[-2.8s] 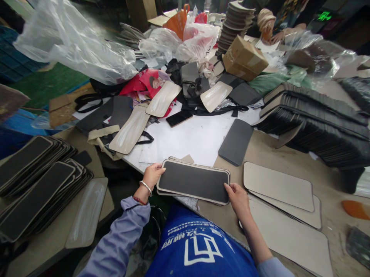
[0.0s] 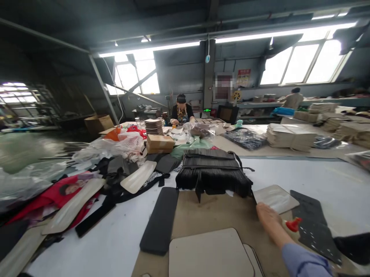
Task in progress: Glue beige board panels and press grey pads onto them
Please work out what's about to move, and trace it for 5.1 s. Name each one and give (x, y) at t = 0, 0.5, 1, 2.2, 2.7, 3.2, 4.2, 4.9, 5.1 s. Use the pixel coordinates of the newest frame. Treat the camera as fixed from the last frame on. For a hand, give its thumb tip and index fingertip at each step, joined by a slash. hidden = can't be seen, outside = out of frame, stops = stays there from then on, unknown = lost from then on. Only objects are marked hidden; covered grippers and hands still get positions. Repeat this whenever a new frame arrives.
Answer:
glued beige board panel: (276, 199) (270, 208) (296, 258) outside stops
right hand: (265, 209)/(260, 211) (252, 208)/(251, 211) outside outside unknown

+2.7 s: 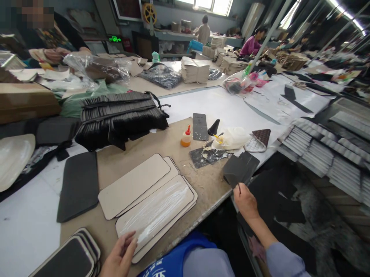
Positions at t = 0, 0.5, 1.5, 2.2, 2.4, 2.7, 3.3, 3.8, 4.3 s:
dark grey pad: (236, 171) (192, 228) (159, 209) (89, 247) (92, 241) (74, 267) (143, 232) (158, 211) (160, 208)
left hand: (138, 240)/(135, 234) (144, 231)/(156, 218) (124, 247)/(121, 259) outside outside outside/(43, 276) (91, 262)/(97, 262) (119, 229)/(118, 239) (119, 227)/(120, 237)
right hand: (237, 187)/(234, 187) (217, 215)/(210, 202) (184, 187)/(187, 191) outside outside (123, 221)/(126, 215) (175, 199)/(181, 201) (184, 188)/(188, 192) (183, 187)/(188, 191)

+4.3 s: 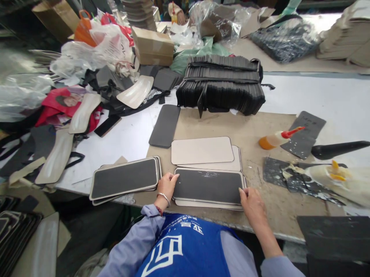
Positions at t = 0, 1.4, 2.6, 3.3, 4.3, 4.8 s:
glued beige board panel: (208, 186) (208, 186) (210, 188) (125, 178) (132, 177) (113, 171)
dark grey pad: (208, 186) (207, 185) (210, 186) (139, 175) (137, 176) (115, 171)
left hand: (177, 174)/(174, 181) (178, 181)/(175, 183) (180, 179)/(172, 185) (89, 184)/(89, 187) (71, 181)/(70, 183) (49, 177)/(44, 177)
right hand: (241, 188)/(242, 195) (240, 188)/(241, 193) (244, 190)/(244, 195) (154, 170)/(162, 175) (154, 170)/(160, 173) unknown

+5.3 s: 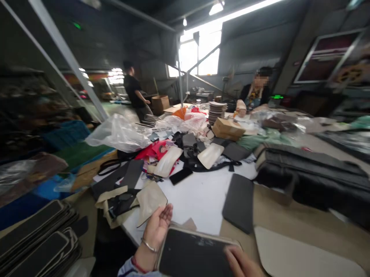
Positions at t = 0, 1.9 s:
glued beige board panel: (150, 202) outside
left hand: (166, 210)/(166, 207) outside

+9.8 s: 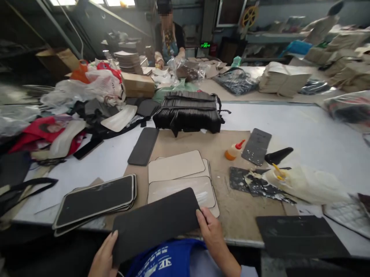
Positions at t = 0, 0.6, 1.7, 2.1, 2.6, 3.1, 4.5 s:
glued beige board panel: (180, 189) (180, 189) (180, 189) (180, 189) (180, 189) (179, 193) (146, 196)
dark grey pad: (156, 225) (180, 196) (183, 194) (182, 195) (181, 193) (181, 193) (146, 196)
left hand: (118, 230)/(122, 226) (151, 194)/(149, 201) (153, 193)/(151, 199) (152, 194)/(150, 199) (153, 194)/(149, 199) (153, 193)/(150, 191) (107, 200)/(112, 199)
right hand: (198, 211)/(196, 216) (208, 195)/(213, 203) (210, 193)/(213, 201) (209, 193)/(213, 201) (210, 193)/(214, 200) (217, 187)/(216, 187) (170, 182)/(174, 183)

